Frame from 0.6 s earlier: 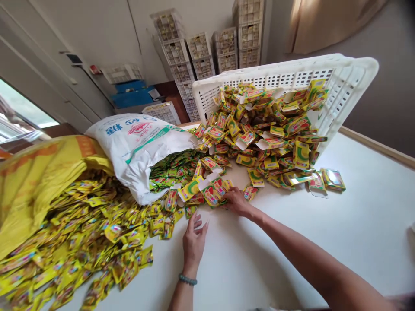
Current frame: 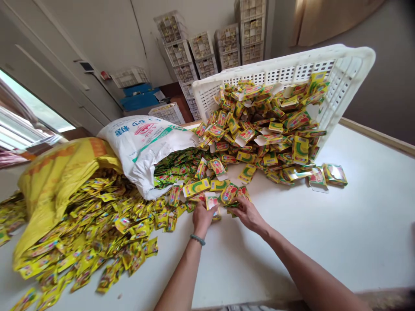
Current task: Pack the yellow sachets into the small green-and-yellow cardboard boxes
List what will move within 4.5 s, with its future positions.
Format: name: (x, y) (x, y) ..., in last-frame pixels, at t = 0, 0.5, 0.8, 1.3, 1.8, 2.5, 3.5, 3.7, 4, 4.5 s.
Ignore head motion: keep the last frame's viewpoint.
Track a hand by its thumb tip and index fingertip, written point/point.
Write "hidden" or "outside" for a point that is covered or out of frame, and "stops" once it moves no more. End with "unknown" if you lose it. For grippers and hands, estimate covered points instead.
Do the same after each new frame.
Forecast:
green-and-yellow cardboard box: (211, 201) (223, 235) (225, 238) (222, 244) (222, 238) (221, 236) (217, 231) (220, 234) (217, 233) (220, 235)
bunch of yellow and green sachets: (232, 208) (232, 218) (232, 214) (229, 217) (227, 217) hidden hidden hidden hidden hidden
left hand: (218, 204)/(208, 206) (228, 227)/(223, 217) (232, 229)/(230, 219) (230, 231)/(228, 225) (227, 228)/(223, 217) (225, 226)/(221, 219) (219, 221)/(212, 215) (220, 223)/(214, 216) (219, 223)/(210, 215) (221, 224)/(217, 215)
right hand: (231, 206)/(230, 204) (235, 213)/(234, 210) (230, 214)/(231, 208) (228, 221)/(225, 209) (229, 218)/(230, 214) (226, 223)/(226, 218) (219, 219)/(220, 218) (220, 221)/(224, 222) (219, 220)/(221, 220) (220, 219)/(221, 221)

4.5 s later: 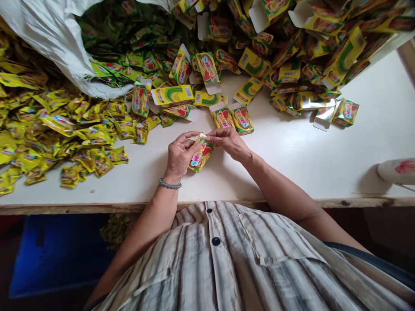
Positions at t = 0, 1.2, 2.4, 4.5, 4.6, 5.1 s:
green-and-yellow cardboard box: (200, 155) (42, 246) hidden hidden hidden hidden
green-and-yellow cardboard box: (223, 119) (223, 119) (223, 119) (223, 119) (223, 119) (206, 142)
bunch of yellow and green sachets: hidden hidden (156, 139) (218, 126) (231, 117) (221, 123)
left hand: (203, 143)/(198, 134) (78, 180)/(79, 171) (154, 137)/(157, 144) (212, 126)/(205, 126) (214, 118)/(205, 122) (215, 126)/(208, 121)

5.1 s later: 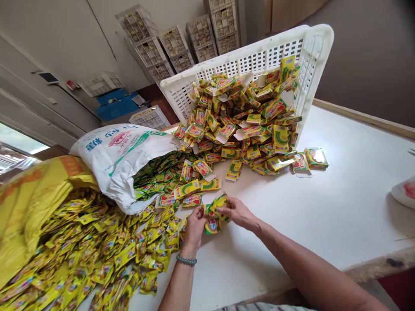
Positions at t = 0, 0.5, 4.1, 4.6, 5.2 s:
green-and-yellow cardboard box: (212, 225) (209, 236) hidden hidden (194, 257)
left hand: (214, 210)/(210, 205) (210, 222)/(207, 219) unknown

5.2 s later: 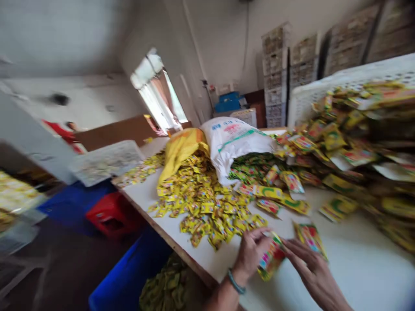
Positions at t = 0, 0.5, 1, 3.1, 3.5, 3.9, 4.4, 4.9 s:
green-and-yellow cardboard box: (269, 193) (269, 193) (269, 193) (269, 193) (278, 212) (289, 218) stops
green-and-yellow cardboard box: (295, 206) (295, 206) (295, 206) (295, 206) (310, 209) (315, 210) stops
bunch of yellow and green sachets: hidden hidden (253, 229) (267, 239) (268, 243) (272, 250) (276, 245) (289, 250)
handful of green sachets: hidden hidden hidden (257, 162) (266, 189) (264, 193) (269, 193) (269, 193)
left hand: (274, 238)/(274, 232) (274, 241)/(270, 229) (183, 238)/(182, 234) (260, 171)/(256, 164) (263, 196)/(266, 189) (257, 183)/(256, 179) (258, 232)/(252, 220) (282, 250)/(278, 243)
right hand: (284, 255)/(273, 251) (274, 249)/(266, 237) (260, 234)/(254, 222) (277, 250)/(270, 242) (275, 254)/(273, 243) (278, 256)/(274, 255) (289, 256)/(287, 257) (295, 249)/(292, 242)

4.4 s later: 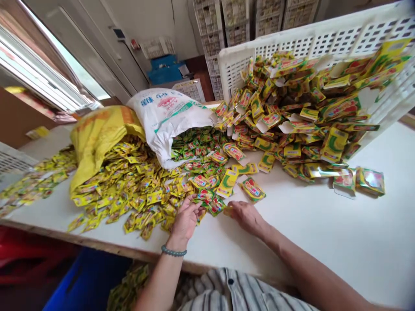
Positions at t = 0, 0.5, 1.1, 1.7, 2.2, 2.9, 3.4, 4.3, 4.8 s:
green-and-yellow cardboard box: (228, 182) (228, 182) (228, 182) (231, 181) (222, 194) (222, 225) (224, 221) (220, 222) (219, 203)
bunch of yellow and green sachets: (219, 207) (226, 208) (233, 198) (252, 192) (246, 198) (237, 206) (230, 201) hidden hidden
left hand: (201, 204)/(197, 195) (221, 210)/(219, 205) (232, 200)/(228, 197) (232, 195)/(228, 176) (222, 196)/(218, 186) (230, 216)/(228, 209) (231, 213)/(228, 205) (222, 210)/(215, 196) (220, 209)/(216, 205)
right hand: (229, 211)/(228, 212) (229, 205)/(229, 201) (232, 200)/(235, 190) (251, 188)/(251, 185) unknown

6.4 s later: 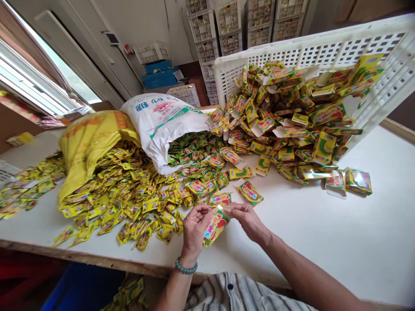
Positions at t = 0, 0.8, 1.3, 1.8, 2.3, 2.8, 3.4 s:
bunch of yellow and green sachets: hidden (194, 222) (193, 217) (197, 216) (215, 221) (222, 210) (225, 207)
right hand: (224, 210)/(219, 212) (217, 224)/(210, 215) (224, 225)/(215, 215) (227, 208)/(227, 211) (222, 218)/(223, 214) (228, 204)/(231, 205) (227, 205)/(234, 204)

